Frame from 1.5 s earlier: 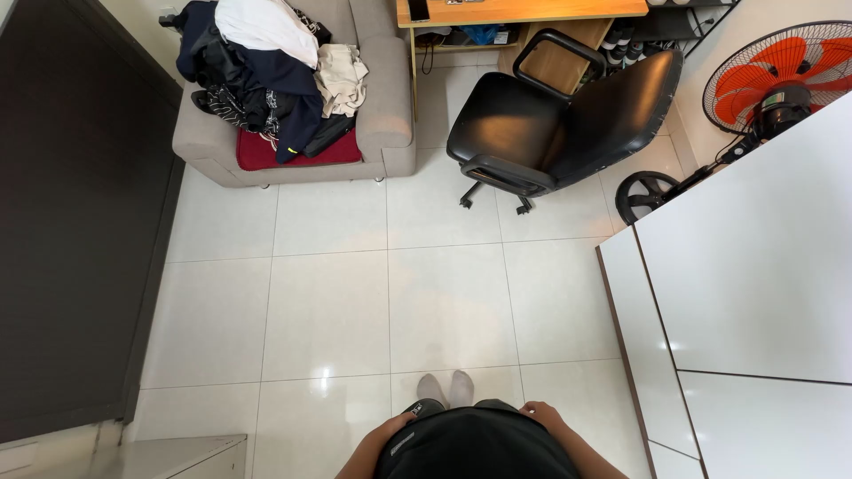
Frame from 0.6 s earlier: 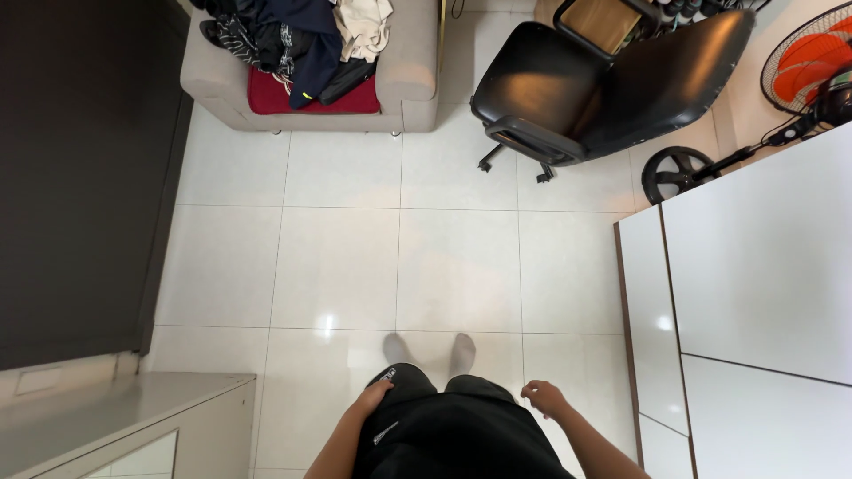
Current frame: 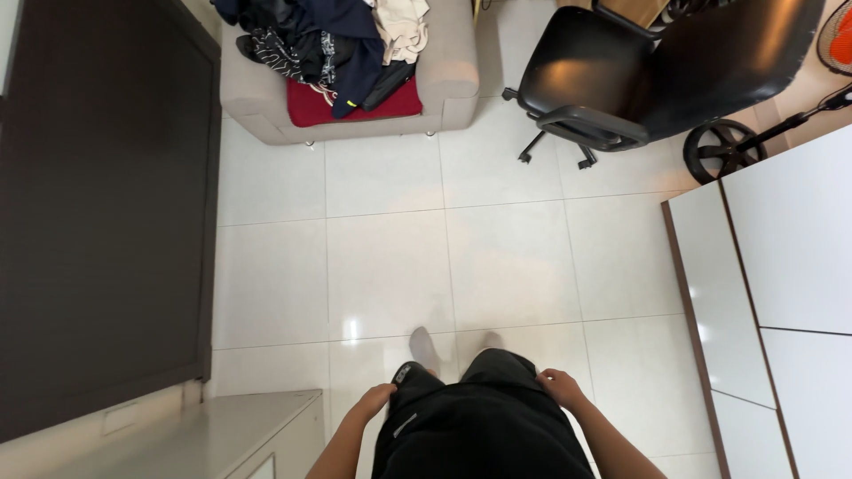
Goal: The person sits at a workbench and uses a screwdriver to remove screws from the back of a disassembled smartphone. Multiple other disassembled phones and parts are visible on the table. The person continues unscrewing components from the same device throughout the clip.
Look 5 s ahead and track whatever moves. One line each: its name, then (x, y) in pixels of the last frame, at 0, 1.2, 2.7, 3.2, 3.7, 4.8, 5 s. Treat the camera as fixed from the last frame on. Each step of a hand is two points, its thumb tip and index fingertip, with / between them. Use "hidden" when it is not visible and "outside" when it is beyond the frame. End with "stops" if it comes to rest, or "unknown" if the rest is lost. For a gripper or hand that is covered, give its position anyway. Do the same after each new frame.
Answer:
left hand: (394, 388)/(401, 394) (480, 364)/(479, 367) (634, 131)/(645, 87) outside (629, 131)/(603, 192) (473, 264)/(470, 268) (474, 204)/(475, 211)
right hand: (538, 376)/(536, 384) (638, 348)/(634, 355) outside outside outside unknown

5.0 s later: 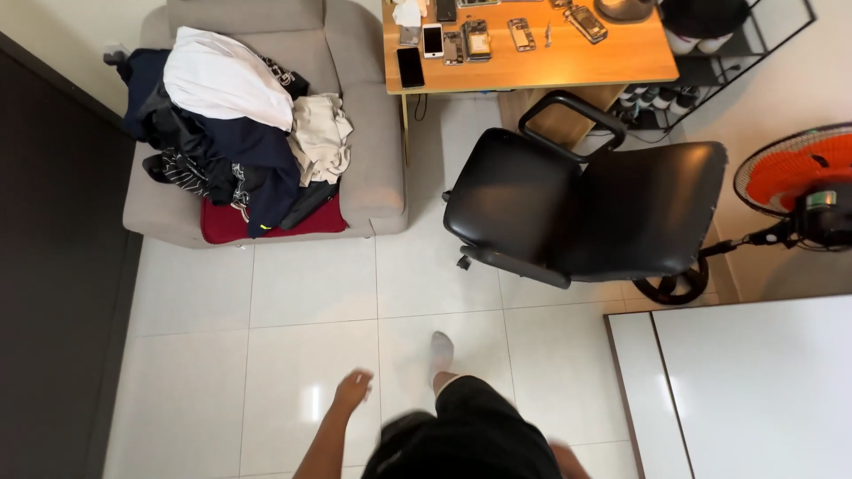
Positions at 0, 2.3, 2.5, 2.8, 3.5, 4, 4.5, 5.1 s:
silver precision screwdriver: (549, 33) (549, 33) (549, 33) (549, 33) (549, 33) (527, 44) (524, 27) (524, 34)
opened silver phone chassis without battery: (520, 35) (520, 35) (520, 35) (520, 35) (520, 35) (520, 35) (506, 23) (504, 22)
left hand: (368, 372)/(373, 377) (428, 177)/(424, 172) (439, 163)/(443, 157) (491, 133)/(493, 142) (493, 91)/(495, 84) (496, 90)/(499, 88) (501, 69)/(507, 62) (498, 62)/(500, 63)
right hand: (528, 420)/(522, 427) (462, 174)/(463, 178) (477, 166)/(475, 169) (488, 151)/(491, 156) (529, 73)/(525, 78) (530, 55)/(524, 57) (529, 37)/(527, 32) (531, 52)/(533, 39)

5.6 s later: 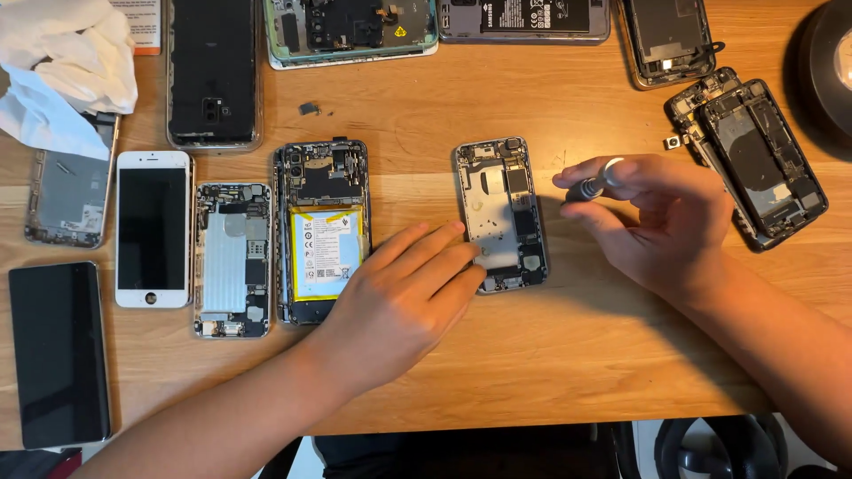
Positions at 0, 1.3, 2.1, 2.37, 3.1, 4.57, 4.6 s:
silver precision screwdriver: (594, 184) (543, 260) (537, 269) (535, 271) (530, 272) stops
left hand: (470, 277)/(476, 273) (488, 298)/(478, 269) stops
right hand: (571, 212)/(632, 178) (533, 288)/(567, 243) (521, 306)/(551, 264) (520, 301)/(554, 266) (523, 295)/(563, 263) (517, 295)/(534, 267) (514, 301)/(537, 267)

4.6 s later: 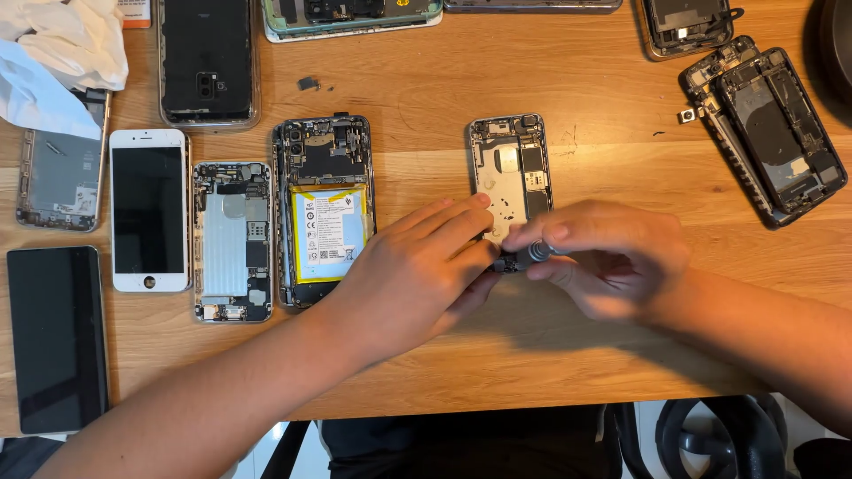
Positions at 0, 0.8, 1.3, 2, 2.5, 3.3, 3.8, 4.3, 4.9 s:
silver precision screwdriver: (535, 253) (549, 250) (550, 244) (570, 197) (589, 201) (573, 252) stops
left hand: (495, 274)/(479, 263) (493, 272)/(486, 257) (494, 275)/(489, 253) (507, 272)/(504, 247) (506, 241)/(506, 239) (481, 266)/(487, 269) (478, 273)/(488, 269) (485, 267)/(489, 270) (479, 274)/(493, 269)
right hand: (526, 278)/(551, 240) (531, 286)/(581, 241) (550, 256)/(585, 227) (572, 213)/(611, 144) (583, 222)/(644, 167) (556, 275)/(598, 251) (575, 281)/(594, 274) (558, 290)/(599, 258) (550, 284)/(598, 250)

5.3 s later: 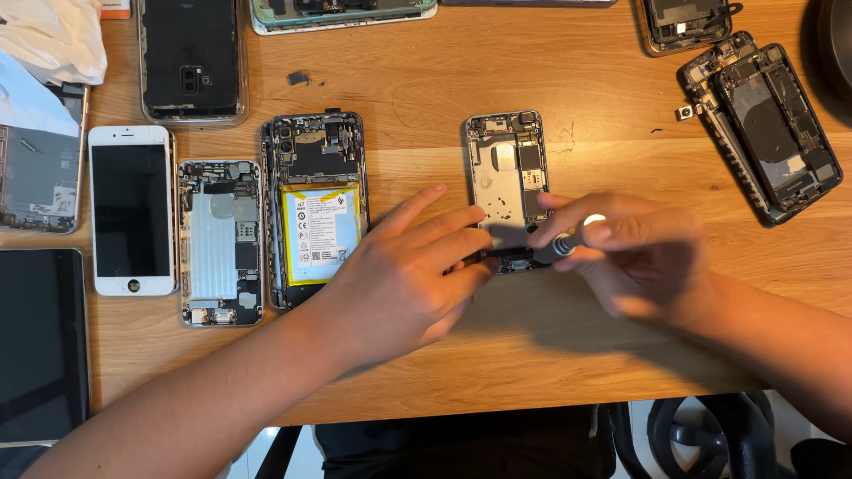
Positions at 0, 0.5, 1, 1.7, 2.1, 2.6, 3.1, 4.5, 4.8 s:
silver precision screwdriver: (563, 243) (562, 261) (569, 238) (572, 234) (569, 236) (564, 252) (573, 233) stops
left hand: (471, 277)/(481, 274) (474, 274)/(475, 277) (469, 273)/(480, 273) (473, 288)/(500, 262) (481, 293)/(502, 263) (508, 301)/(510, 258) (492, 299)/(516, 253) (481, 268)/(524, 247) (480, 269)/(518, 251)
right hand: (562, 269)/(598, 235) (555, 279)/(599, 262) (572, 243)/(613, 217) (562, 249)/(600, 218) (558, 256)/(601, 227) (576, 267)/(586, 274) (552, 269)/(609, 221) (562, 249)/(609, 233) (574, 241)/(609, 226)

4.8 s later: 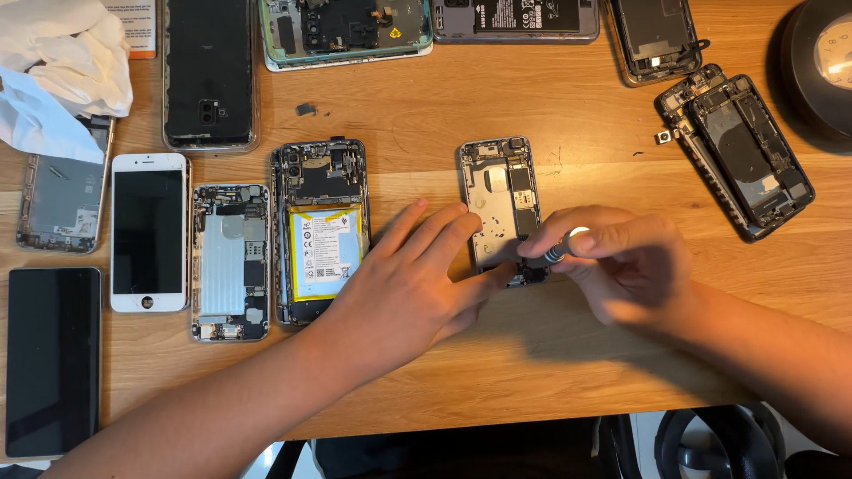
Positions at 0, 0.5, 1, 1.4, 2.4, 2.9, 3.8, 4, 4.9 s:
right hand: (562, 259)/(590, 244) (541, 276)/(594, 241) (548, 275)/(588, 255) (544, 269)/(592, 245) (536, 284)/(575, 244) (549, 264)/(588, 228) (553, 254)/(590, 216) (551, 257)/(591, 219) (529, 289)/(558, 247)

